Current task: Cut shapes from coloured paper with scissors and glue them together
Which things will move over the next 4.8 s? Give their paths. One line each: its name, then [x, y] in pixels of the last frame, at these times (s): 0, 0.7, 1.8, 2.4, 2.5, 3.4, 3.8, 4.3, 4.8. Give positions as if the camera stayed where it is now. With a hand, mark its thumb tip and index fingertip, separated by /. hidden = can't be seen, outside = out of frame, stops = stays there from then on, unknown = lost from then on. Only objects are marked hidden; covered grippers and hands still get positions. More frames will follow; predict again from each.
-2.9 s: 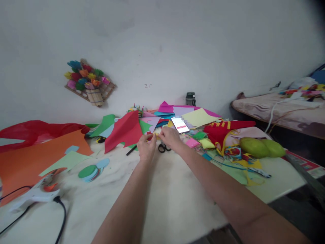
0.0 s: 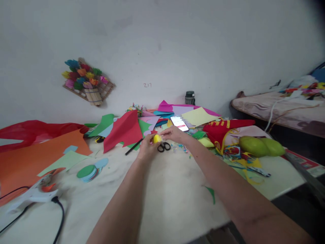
small yellow paper pouch: [157, 139] [158, 139] [156, 137] [157, 142] [157, 143] [155, 145] stops
right hand: [163, 138]/[158, 136] [165, 137]/[163, 137] [164, 135]/[162, 135] [163, 135]/[160, 136] [162, 135]/[159, 137] [165, 131]/[163, 128] [165, 133]/[163, 131] [164, 135]/[162, 133] [162, 133]/[162, 133]

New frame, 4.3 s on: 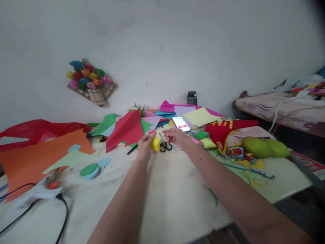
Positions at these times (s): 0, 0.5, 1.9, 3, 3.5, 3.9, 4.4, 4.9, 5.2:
right hand: [166, 135]/[164, 133] [163, 133]/[163, 132] [164, 141]/[158, 137] [167, 132]/[165, 131] [161, 135]/[163, 136] [161, 135]/[164, 138] [158, 139]/[163, 140] [161, 139]/[164, 141] [161, 139]/[164, 141]

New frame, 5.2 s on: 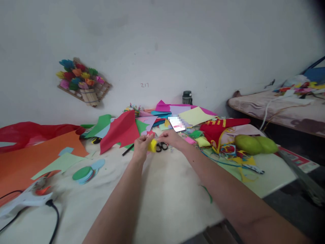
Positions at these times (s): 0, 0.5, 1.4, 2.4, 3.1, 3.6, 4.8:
small yellow paper pouch: [153, 145] [164, 132] [185, 134] stops
small red paper piece: [151, 135] [147, 134] [151, 136] [133, 149] [137, 152] [134, 151] [144, 146]
left hand: [154, 135]/[151, 141] [151, 134]/[150, 134] [155, 137]/[149, 133] [135, 145]/[133, 148] [139, 146]/[136, 149] [135, 145]/[133, 148] [142, 146]/[141, 150]
right hand: [157, 140]/[159, 141] [169, 128]/[171, 131] [160, 133]/[161, 136] [144, 143]/[147, 143] [144, 141]/[147, 147] [144, 144]/[144, 145] [152, 136]/[151, 141]

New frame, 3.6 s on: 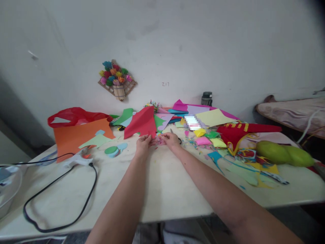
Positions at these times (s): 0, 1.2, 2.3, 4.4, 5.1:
small red paper piece: [152, 140] [160, 137] [158, 138] [151, 140] [151, 140]
left hand: [153, 135]/[151, 137] [158, 136]/[157, 140] [155, 137]/[155, 141] [151, 133]/[150, 138] [151, 133]/[149, 138]
right hand: [160, 135]/[160, 137] [168, 129]/[166, 134] [163, 136]/[163, 136] [162, 135]/[163, 138] [160, 138]/[161, 139]

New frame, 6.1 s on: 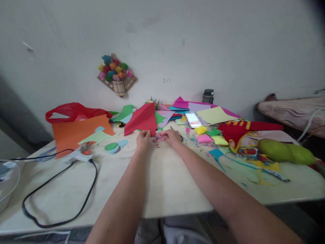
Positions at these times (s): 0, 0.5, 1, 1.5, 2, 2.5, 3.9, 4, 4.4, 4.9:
small red paper piece: [152, 136] [152, 136] [152, 136] [156, 135] [158, 137] [156, 135] [45, 130] [53, 126] [127, 127] [139, 133]
white hot glue gun: [77, 155] [77, 155] [77, 155] [77, 155] [77, 155] [77, 155] [82, 134] [98, 121] [150, 118] [154, 128]
left hand: [152, 130]/[150, 135] [152, 130]/[150, 135] [152, 130]/[151, 135] [155, 132]/[153, 137] [156, 135]/[156, 139] [154, 131]/[154, 134] [42, 131]/[42, 134] [50, 124]/[50, 127] [126, 126]/[124, 128] [140, 134]/[136, 133]
right hand: [163, 135]/[162, 135] [165, 135]/[162, 134] [165, 135]/[162, 135] [163, 134]/[163, 134] [164, 133]/[164, 134] [164, 131]/[165, 135] [93, 140]/[92, 132] [103, 129]/[104, 125] [147, 124]/[150, 126] [151, 134]/[155, 139]

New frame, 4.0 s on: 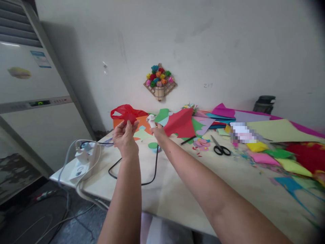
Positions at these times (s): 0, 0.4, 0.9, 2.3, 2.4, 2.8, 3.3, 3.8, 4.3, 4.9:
small red paper piece: [130, 122] [174, 130] [182, 137] [179, 135] [179, 135] [182, 137] [183, 139] stops
white hot glue gun: [151, 121] [205, 124] [210, 136] [213, 134] [213, 134] [209, 135] [205, 137] stops
left hand: [130, 121]/[127, 122] [174, 128]/[170, 129] [183, 138]/[179, 136] [183, 136]/[181, 134] [183, 136]/[180, 134] [182, 137]/[179, 135] [184, 138]/[179, 137] [184, 139]/[180, 138] stops
right hand: [151, 128]/[151, 125] [196, 129]/[196, 132] [199, 140]/[202, 146] [202, 138]/[204, 144] [202, 139]/[204, 144] [199, 142]/[202, 147] [197, 142]/[199, 148] stops

